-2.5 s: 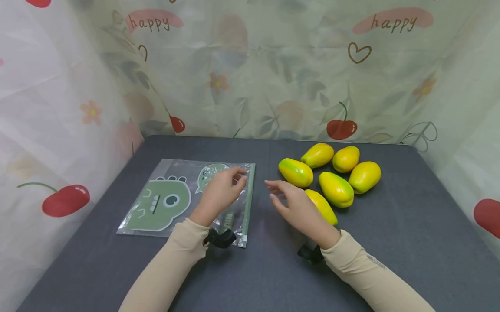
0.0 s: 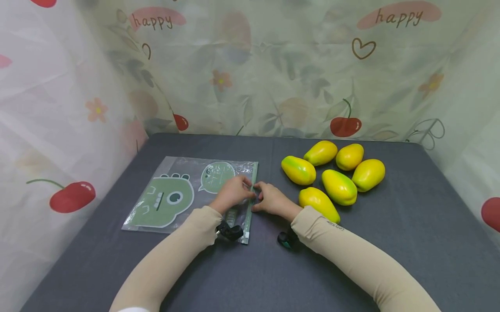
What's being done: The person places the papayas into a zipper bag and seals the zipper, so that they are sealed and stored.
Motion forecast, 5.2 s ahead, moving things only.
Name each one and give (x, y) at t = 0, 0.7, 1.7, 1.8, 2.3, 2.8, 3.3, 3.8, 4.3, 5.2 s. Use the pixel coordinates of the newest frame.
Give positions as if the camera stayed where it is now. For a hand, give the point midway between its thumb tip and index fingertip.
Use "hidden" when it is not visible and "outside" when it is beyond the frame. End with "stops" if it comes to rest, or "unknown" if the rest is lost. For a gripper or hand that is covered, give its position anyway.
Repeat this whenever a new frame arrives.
left hand: (253, 190) (250, 188) (234, 167) (233, 166) (233, 165) (238, 170) stops
right hand: (253, 196) (252, 195) (252, 195) (251, 195) (251, 195) (251, 194) (253, 190) (264, 182) (282, 176) (301, 184)

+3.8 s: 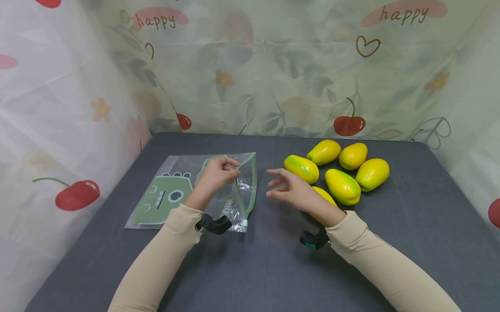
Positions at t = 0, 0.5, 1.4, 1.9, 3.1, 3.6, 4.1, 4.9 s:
right hand: (266, 181) (284, 176) (304, 183) (309, 189) (313, 198) (313, 200) (312, 201) (312, 193)

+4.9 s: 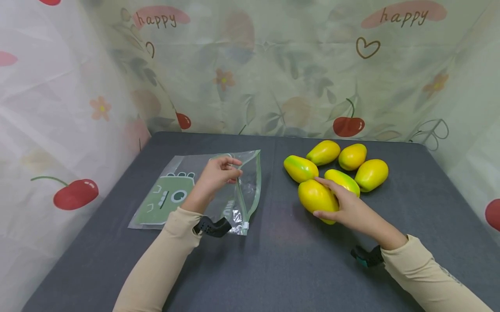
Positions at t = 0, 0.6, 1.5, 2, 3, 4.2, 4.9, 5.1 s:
yellow papaya: (318, 201) (311, 189) (287, 182) (272, 186) (260, 194) (255, 191) (246, 197) (246, 198)
right hand: (312, 193) (305, 181) (281, 177) (269, 182) (256, 191) stops

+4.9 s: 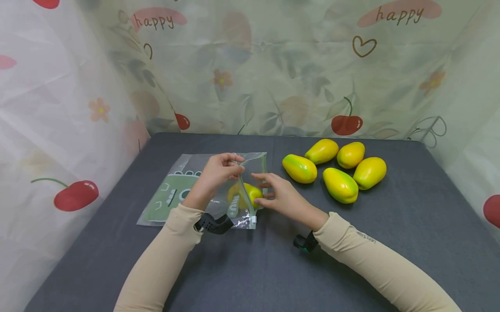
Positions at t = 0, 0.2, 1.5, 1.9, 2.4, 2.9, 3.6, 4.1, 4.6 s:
right hand: (253, 188) (254, 191) (258, 196) (267, 186) (289, 167) (317, 157) (333, 169) (335, 176) (334, 179)

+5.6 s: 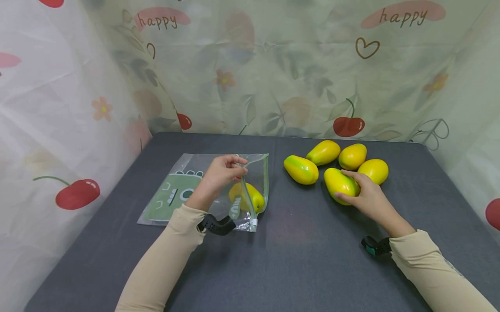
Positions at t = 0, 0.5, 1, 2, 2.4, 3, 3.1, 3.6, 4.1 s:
yellow papaya with green streak: (341, 186) (341, 181) (338, 178) (320, 180) (306, 189) (290, 202) (289, 203) (280, 207) (271, 201)
right hand: (335, 181) (335, 176) (334, 174) (316, 178) (304, 188) (288, 202) (286, 203) (277, 206) (269, 200)

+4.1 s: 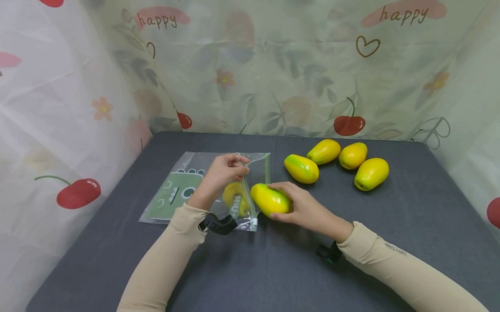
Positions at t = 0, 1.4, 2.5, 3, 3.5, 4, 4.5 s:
yellow papaya with green streak: (271, 200) (251, 193) stops
right hand: (269, 199) (260, 192) (265, 190) (271, 182) (284, 167) (304, 150) (305, 153)

